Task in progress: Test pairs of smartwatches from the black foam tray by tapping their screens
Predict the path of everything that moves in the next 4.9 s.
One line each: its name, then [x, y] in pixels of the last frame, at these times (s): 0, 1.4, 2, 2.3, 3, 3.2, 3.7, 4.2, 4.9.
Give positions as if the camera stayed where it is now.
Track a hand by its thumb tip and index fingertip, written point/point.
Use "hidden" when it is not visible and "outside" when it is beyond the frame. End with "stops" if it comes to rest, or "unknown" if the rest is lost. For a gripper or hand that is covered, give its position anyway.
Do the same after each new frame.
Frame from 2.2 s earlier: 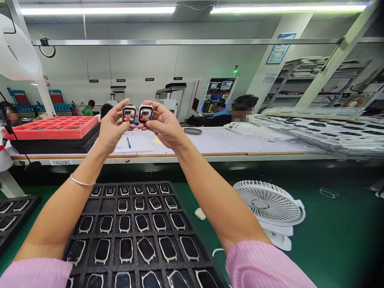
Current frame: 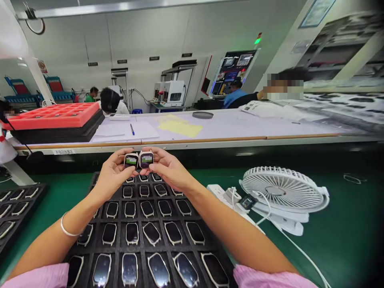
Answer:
silver-cased smartwatch: [131, 162] [133, 170] [130, 174] [130, 179] [132, 179] [132, 179] [133, 180] [131, 180] [134, 182]
silver-cased smartwatch: [146, 160] [147, 168] [150, 172] [148, 178] [149, 177] [150, 177] [150, 178] stops
left hand: [138, 168]/[132, 151] [135, 172]/[134, 160] [131, 174]/[130, 165] [135, 177]/[131, 170] [135, 183]/[132, 171] [135, 184]/[132, 171] [134, 181]/[132, 171] [137, 185]/[132, 171] [137, 184]/[134, 174]
right hand: [147, 166]/[141, 151] [147, 174]/[143, 159] [150, 178]/[146, 164] [149, 182]/[145, 171] [149, 183]/[147, 170] [149, 183]/[147, 170] [148, 182]/[147, 171] [148, 185]/[144, 171] [147, 183]/[145, 173]

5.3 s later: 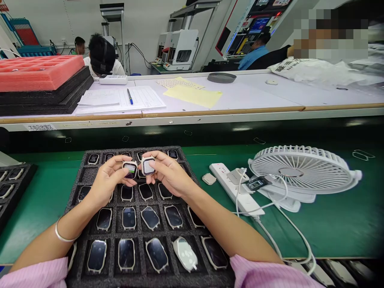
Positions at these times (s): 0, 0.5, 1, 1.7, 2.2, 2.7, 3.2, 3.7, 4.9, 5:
right hand: [145, 163]/[143, 158] [145, 168]/[143, 155] [144, 169]/[145, 154] [147, 172]/[146, 154] [148, 162]/[145, 156] [146, 171]/[144, 157] [146, 163]/[143, 160] [145, 175]/[144, 156] stops

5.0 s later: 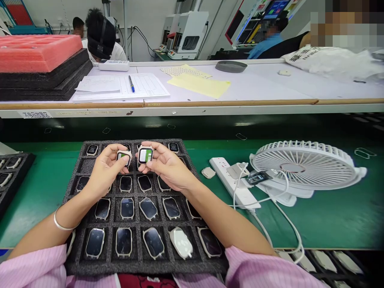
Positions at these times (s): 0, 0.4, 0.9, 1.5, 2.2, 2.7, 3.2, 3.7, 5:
silver-cased smartwatch: [124, 158] [126, 157] [128, 157] [127, 157] [130, 155] [130, 157] [129, 161] [130, 156] [114, 156]
silver-cased smartwatch: [145, 155] [146, 156] [147, 157] [148, 160] [150, 155] [152, 155] [152, 161] [152, 155] [135, 160]
left hand: [131, 156]/[125, 151] [135, 164]/[128, 147] [132, 161]/[129, 148] [132, 159]/[128, 149] [134, 164]/[130, 145] [133, 160]/[129, 148] [130, 153]/[128, 151] [133, 165]/[130, 146] [118, 166]/[116, 149]
right hand: [144, 164]/[142, 145] [147, 153]/[143, 146] [146, 158]/[143, 148] [147, 156]/[145, 151] [144, 166]/[146, 147] [145, 159]/[147, 149] [150, 150]/[148, 153] [148, 165]/[148, 146] [135, 173]/[132, 149]

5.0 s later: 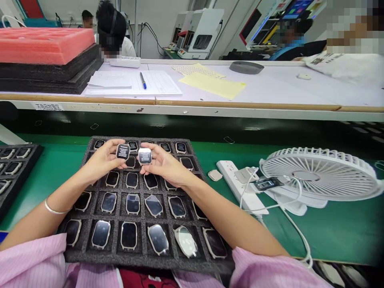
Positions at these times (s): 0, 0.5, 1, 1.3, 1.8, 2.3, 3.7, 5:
silver-cased smartwatch: [123, 151] [97, 159] stops
silver-cased smartwatch: [145, 156] [111, 160] stops
silver-cased smartwatch: [130, 162] [131, 161] [131, 161] [135, 152] [131, 152] [130, 152] [132, 154] [132, 155]
silver-cased smartwatch: hidden hidden [148, 161] [152, 157] [145, 154] [146, 155] [148, 157] [148, 157]
left hand: [126, 161]/[124, 144] [99, 164]/[100, 148] [134, 165]/[131, 160] [139, 155]/[133, 154] [140, 153]/[137, 148] [137, 157]/[133, 146] [140, 158]/[136, 147] [140, 158]/[137, 148]
right hand: [143, 169]/[141, 146] [109, 165]/[109, 151] [144, 165]/[147, 160] [147, 161]/[152, 158] [143, 156]/[139, 149] [150, 160]/[141, 147] [154, 162]/[142, 149] [154, 162]/[142, 150]

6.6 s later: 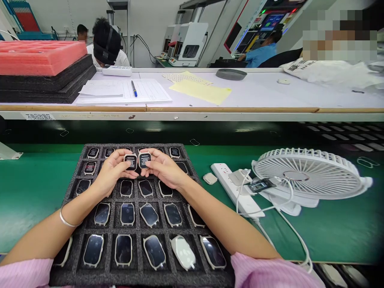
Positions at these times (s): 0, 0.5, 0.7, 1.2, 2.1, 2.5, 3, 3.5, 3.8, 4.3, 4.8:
silver-cased smartwatch: [130, 162] [130, 163] [130, 162] [131, 164] [131, 163] [130, 162] [154, 223] [126, 162] [126, 158] [131, 160] [130, 157]
silver-cased smartwatch: [145, 161] [145, 161] [145, 160] [147, 162] [146, 161] [145, 160] [143, 156] [173, 246] [148, 158] stops
left hand: [133, 162]/[130, 154] [135, 164]/[131, 155] [134, 164]/[130, 155] [131, 158]/[131, 155] [132, 163]/[131, 156] [133, 163]/[130, 155] [158, 277]/[165, 196] [136, 176]/[130, 142] [137, 164]/[129, 146] [128, 150]/[131, 150] [123, 147]/[130, 145]
right hand: [142, 163]/[141, 153] [143, 165]/[140, 154] [143, 166]/[140, 153] [145, 155]/[143, 155] [143, 165]/[142, 155] [143, 164]/[141, 153] [143, 166]/[140, 146] [172, 248]/[154, 201] [150, 154]/[144, 147] [151, 148]/[144, 149] [151, 150]/[146, 149]

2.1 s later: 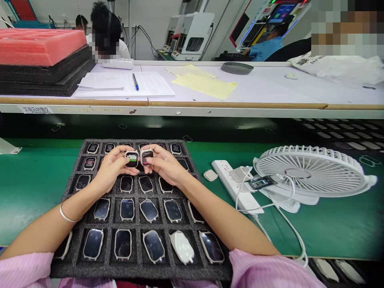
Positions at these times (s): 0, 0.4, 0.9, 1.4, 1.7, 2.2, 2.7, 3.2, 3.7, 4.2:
silver-cased smartwatch: [131, 158] [130, 158] [155, 220] [126, 157] [126, 154] [131, 155] stops
silver-cased smartwatch: [147, 157] [146, 156] [143, 152] [175, 244] [149, 154] stops
left hand: [132, 159]/[131, 151] [133, 159]/[131, 151] [159, 274]/[168, 193] [136, 171]/[131, 137] [137, 160]/[130, 142] [129, 146]/[131, 145] [124, 143]/[130, 141] [133, 158]/[130, 142] stops
right hand: [144, 161]/[143, 151] [143, 160]/[142, 148] [143, 162]/[141, 142] [174, 245]/[156, 198] [151, 150]/[145, 143] [152, 144]/[145, 145] [152, 145]/[147, 145] [149, 160]/[147, 144] stops

